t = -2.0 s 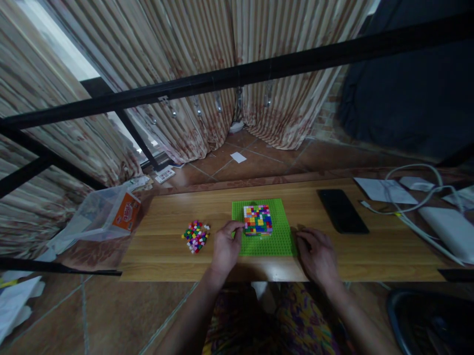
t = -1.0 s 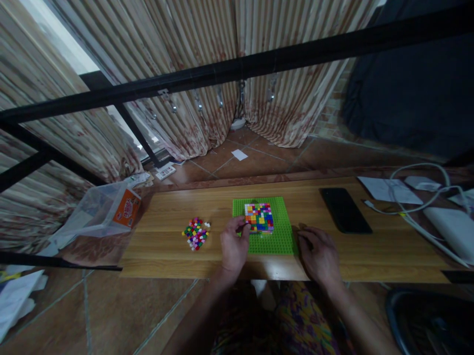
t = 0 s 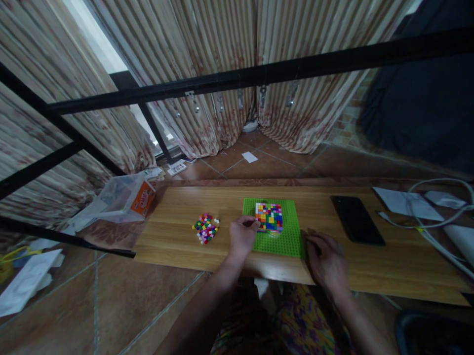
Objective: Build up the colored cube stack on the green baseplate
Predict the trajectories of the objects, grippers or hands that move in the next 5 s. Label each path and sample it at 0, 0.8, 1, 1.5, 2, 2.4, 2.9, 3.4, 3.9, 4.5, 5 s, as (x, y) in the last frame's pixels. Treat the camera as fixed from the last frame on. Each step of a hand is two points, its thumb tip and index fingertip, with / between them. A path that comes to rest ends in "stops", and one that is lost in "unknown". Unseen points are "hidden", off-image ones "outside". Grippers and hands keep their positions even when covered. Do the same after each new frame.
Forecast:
small orange cube: hidden hidden hidden hidden hidden (216, 235) (271, 226) (259, 221) (258, 223) (258, 222) hidden
left hand: (258, 221)/(258, 220) (258, 219)/(258, 218) (257, 219)/(259, 218) (217, 225)/(221, 221) (216, 247)/(198, 218) (221, 241)/(206, 215) (225, 228)/(224, 217) stops
right hand: (309, 242)/(306, 238) (309, 243)/(306, 239) (309, 244)/(307, 239) (304, 251)/(302, 244) (219, 234)/(215, 230) (218, 233)/(215, 234) (272, 228)/(271, 226) (261, 224)/(256, 222) (260, 223)/(257, 225) (260, 226)/(256, 223) (257, 229)/(253, 221)

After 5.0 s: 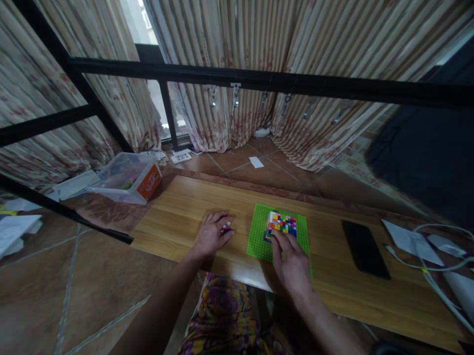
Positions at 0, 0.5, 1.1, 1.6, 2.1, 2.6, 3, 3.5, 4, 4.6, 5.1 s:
small pale cube: hidden hidden hidden hidden (278, 242) (284, 238) (285, 237) (277, 231) stops
left hand: (232, 232)/(234, 219) (224, 230)/(227, 209) (227, 228)/(231, 220) (227, 226)/(230, 224) stops
right hand: (273, 240)/(269, 230) (230, 223)/(226, 222) (235, 231)/(232, 232) (235, 237)/(231, 241) (284, 249)/(274, 243) (290, 245)/(283, 241) (290, 242)/(282, 236) (282, 235)/(275, 232) (278, 234)/(272, 232) (279, 232)/(278, 232) (278, 232)/(274, 234)

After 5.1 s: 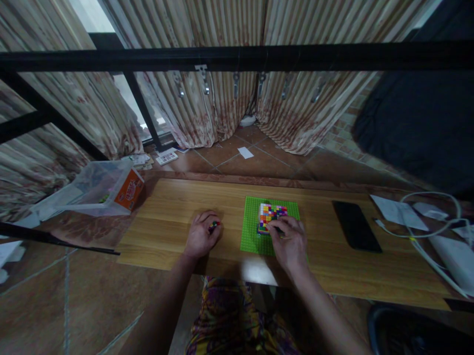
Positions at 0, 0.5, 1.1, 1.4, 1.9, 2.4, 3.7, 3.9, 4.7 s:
small red cube: hidden hidden hidden (236, 243) (274, 224) (269, 223) (270, 223) hidden hidden
left hand: (219, 226)/(221, 223) (217, 230)/(221, 223) (215, 230)/(219, 218) (215, 229)/(220, 218) (216, 228)/(220, 218) (216, 228)/(220, 219) (216, 228)/(221, 219) (215, 229)/(218, 213) (214, 230)/(217, 212)
right hand: (269, 224)/(266, 228) (260, 231)/(256, 230) (222, 227)/(218, 230) (239, 245)/(235, 245) (279, 228)/(271, 226) (272, 226)/(266, 224) (273, 221)/(276, 215) (274, 224)/(270, 218) (219, 221)/(217, 223)

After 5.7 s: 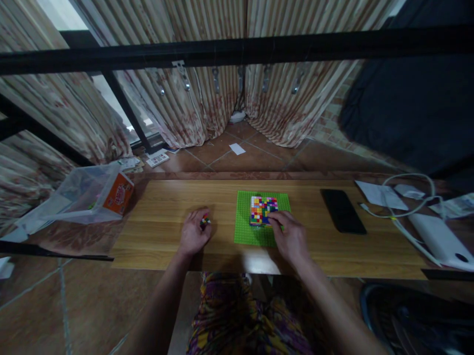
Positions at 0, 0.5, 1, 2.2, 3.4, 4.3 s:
small white cube: hidden hidden hidden hidden (212, 227) (267, 217)
left hand: (208, 224)/(211, 212) (207, 220)/(207, 210) (184, 214)/(189, 206) (193, 213)/(194, 208) (194, 213)/(195, 208) (197, 213)/(197, 209)
right hand: (272, 218)/(265, 218) (266, 219)/(260, 217) (279, 214)/(277, 209) (266, 213)/(272, 202) (214, 228)/(212, 232) (270, 220)/(267, 217)

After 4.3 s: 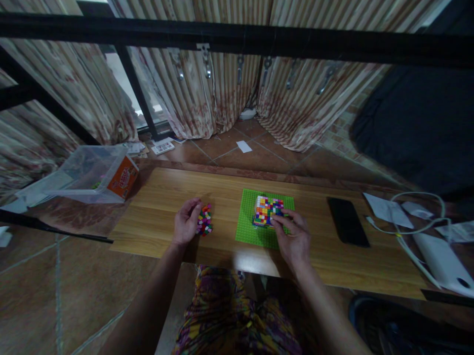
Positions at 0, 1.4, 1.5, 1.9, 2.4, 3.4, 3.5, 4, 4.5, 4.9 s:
small pink cube: hidden hidden hidden hidden (212, 228) (276, 219) stops
right hand: (275, 221)/(271, 218) (275, 217)/(281, 207) (276, 219)/(282, 208) (217, 237)/(213, 233) (213, 232)/(208, 231) (279, 222)/(275, 220) (278, 221)/(274, 219) (275, 220)/(277, 216) stops

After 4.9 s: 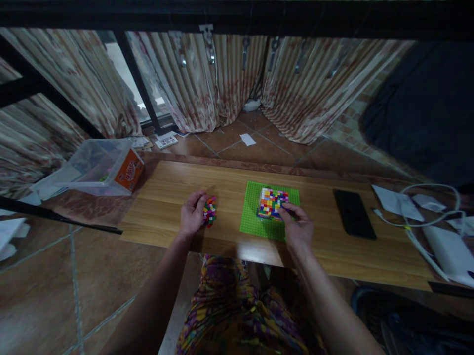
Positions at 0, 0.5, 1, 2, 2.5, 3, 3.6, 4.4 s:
small blue cube: hidden hidden hidden (264, 222) (283, 211) (282, 209) (283, 207) hidden
right hand: (280, 209)/(282, 206) (267, 217)/(263, 214) (213, 222)/(211, 219) (270, 228)/(262, 222) (287, 214)/(283, 211) (283, 213)/(280, 210) (286, 209)/(289, 206) (294, 210)/(293, 207)

